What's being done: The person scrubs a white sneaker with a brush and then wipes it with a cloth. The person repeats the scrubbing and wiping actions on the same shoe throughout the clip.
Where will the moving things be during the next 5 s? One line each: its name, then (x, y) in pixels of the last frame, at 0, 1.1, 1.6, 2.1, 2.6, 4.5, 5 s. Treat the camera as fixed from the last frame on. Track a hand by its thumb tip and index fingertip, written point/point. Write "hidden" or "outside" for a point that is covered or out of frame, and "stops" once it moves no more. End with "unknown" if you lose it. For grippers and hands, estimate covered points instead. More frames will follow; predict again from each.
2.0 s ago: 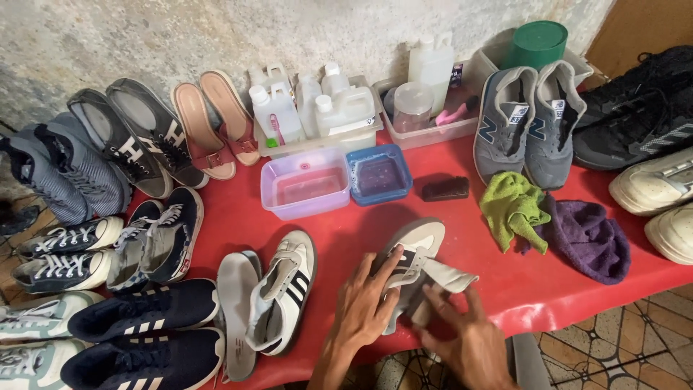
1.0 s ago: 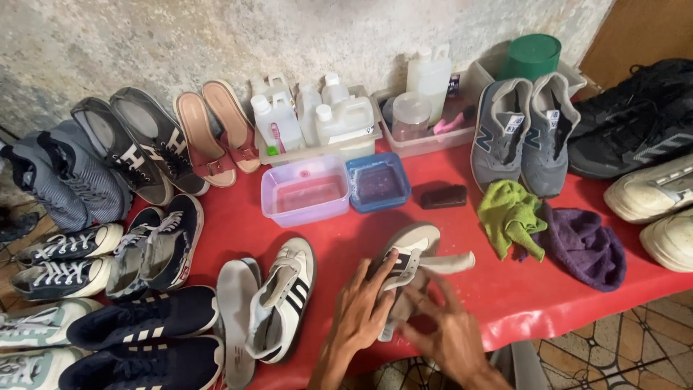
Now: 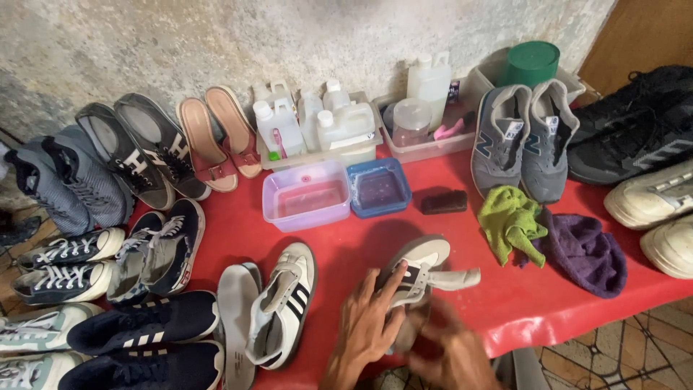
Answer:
white sneaker with black stripes: (412, 284) (409, 282) (407, 279) (409, 282) (397, 279) (365, 282) (361, 279)
wooden-handled scrub brush: (414, 325) (409, 325) (410, 317) (413, 321) (480, 347) (450, 253) (450, 253)
lime green cloth: (511, 224) (511, 224) (511, 224) (511, 224) (511, 224) (504, 216) (445, 253)
left hand: (398, 309)/(402, 264) (395, 308)/(400, 263) (392, 303)/(397, 259) (394, 303)/(399, 260) (388, 297)/(384, 254) (354, 309)/(351, 263) (354, 305)/(349, 260)
right hand: (413, 335)/(415, 304) (397, 343)/(404, 306) (400, 341)/(409, 297) (409, 351)/(411, 307) (482, 366)/(486, 311) (503, 237)/(520, 210) unknown

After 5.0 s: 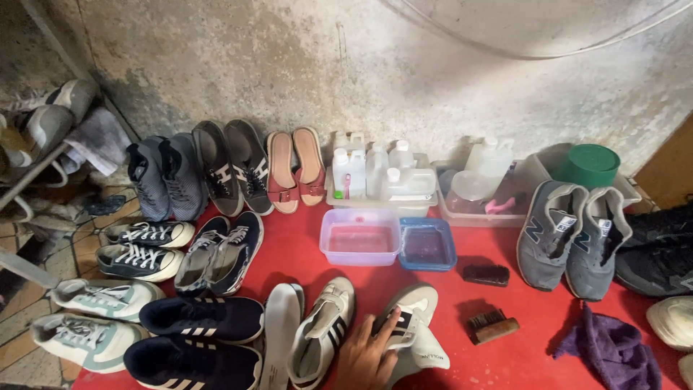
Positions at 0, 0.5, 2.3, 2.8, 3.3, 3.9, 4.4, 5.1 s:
lime green cloth: (483, 325) (416, 348) (416, 377) (405, 377) hidden hidden hidden hidden
left hand: (394, 353)/(398, 311) (393, 359)/(399, 314) (393, 347)/(394, 310) (396, 342)/(399, 310) (403, 348)/(402, 312) (409, 347)/(405, 311) (405, 344)/(402, 308) (416, 354)/(408, 312)

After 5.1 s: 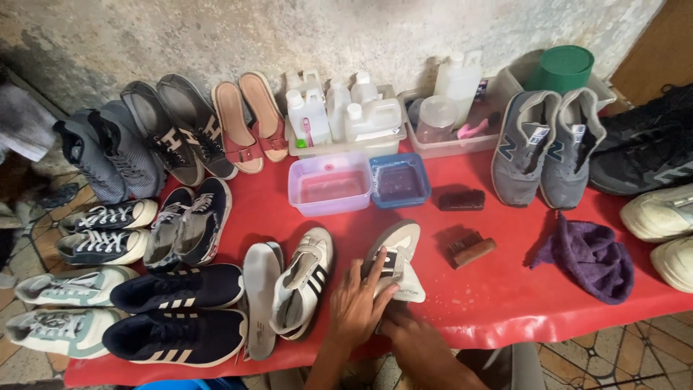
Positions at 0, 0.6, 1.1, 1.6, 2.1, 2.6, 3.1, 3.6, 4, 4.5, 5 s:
white sneaker with black stripes: (390, 269) (381, 267) (384, 287) (385, 287) (359, 294) (390, 265) (391, 263) (388, 258) (385, 252) (387, 254) (389, 256)
wooden-handled scrub brush: (471, 249) (471, 249) (471, 249) (471, 249) (471, 249) (471, 249) (471, 249) (471, 249) (471, 249) (460, 237) (404, 179)
left hand: (395, 287)/(384, 249) (377, 289)/(363, 245) (366, 291)/(366, 265) (384, 301)/(353, 268) (351, 264)/(342, 255) (358, 285)/(338, 265) (388, 295)/(386, 261) (377, 284)/(383, 275) (359, 277)/(388, 263) (377, 281)/(378, 279) (386, 277)/(379, 261)
right hand: (399, 337)/(380, 320) (554, 222)/(552, 216) (417, 286)/(400, 281) (379, 245)/(380, 260) (389, 306)/(396, 270) (442, 253)/(421, 238) (415, 275)/(402, 245) (417, 262)/(421, 229) (453, 273)/(486, 238) (446, 256)/(473, 225) (401, 197)/(400, 164)

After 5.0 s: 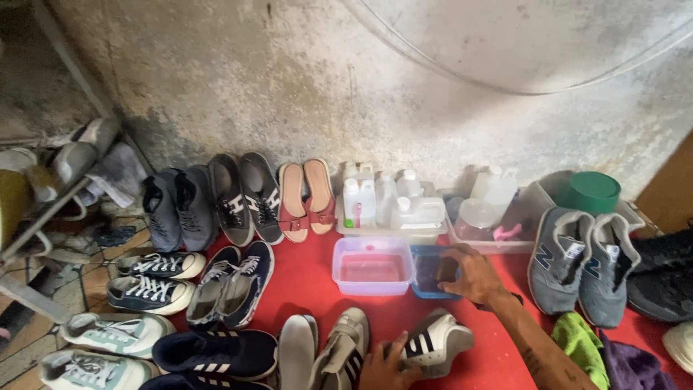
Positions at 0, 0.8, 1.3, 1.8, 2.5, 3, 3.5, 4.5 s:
white sneaker with black stripes: (426, 347) (425, 341) (427, 345) (423, 340) (429, 348) (433, 353) (439, 353) (443, 357)
wooden-handled scrub brush: (446, 271) (443, 266) (459, 279) (470, 282) (451, 372) (461, 369) (471, 373) (473, 377)
left hand: (420, 370)/(414, 351) (415, 357)/(405, 333) (404, 355)/(406, 340) (409, 358)/(408, 357) (416, 370)/(423, 362) (425, 378)/(416, 339) (421, 359)/(425, 358) (436, 370)/(447, 356)
right hand: (441, 288)/(441, 255) (437, 277)/(446, 256) (451, 296)/(470, 275) (460, 300)/(476, 276) (433, 384)/(450, 349) (441, 383)/(461, 345) (444, 384)/(460, 339) (439, 387)/(459, 356)

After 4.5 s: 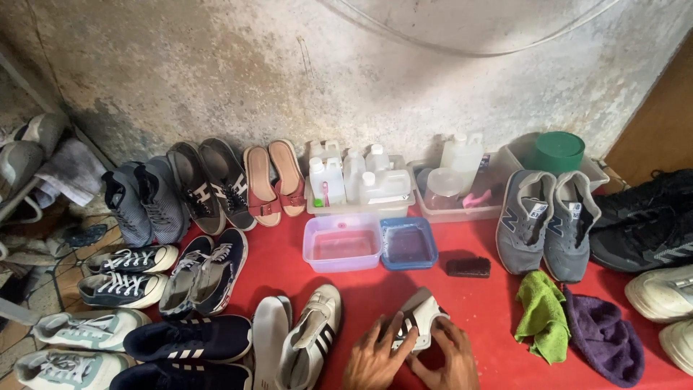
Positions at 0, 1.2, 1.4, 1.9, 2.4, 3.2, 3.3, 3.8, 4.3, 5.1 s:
wooden-handled scrub brush: (431, 344) (419, 349) (435, 333) (422, 349) (415, 361) (422, 353) (431, 346) (415, 360) stops
left hand: (403, 341)/(412, 327) (406, 336)/(405, 311) (406, 338)/(405, 312) (405, 337)/(404, 310) (404, 337)/(404, 312) (408, 336)/(406, 313) stops
right hand: (411, 356)/(429, 326) (418, 359)/(423, 339) (430, 343)/(432, 324) (421, 362)/(418, 332) (413, 363)/(419, 338) (421, 359)/(425, 331) (421, 352)/(424, 334) (408, 353)/(424, 331) (405, 357)/(420, 333) (415, 350)/(422, 335)

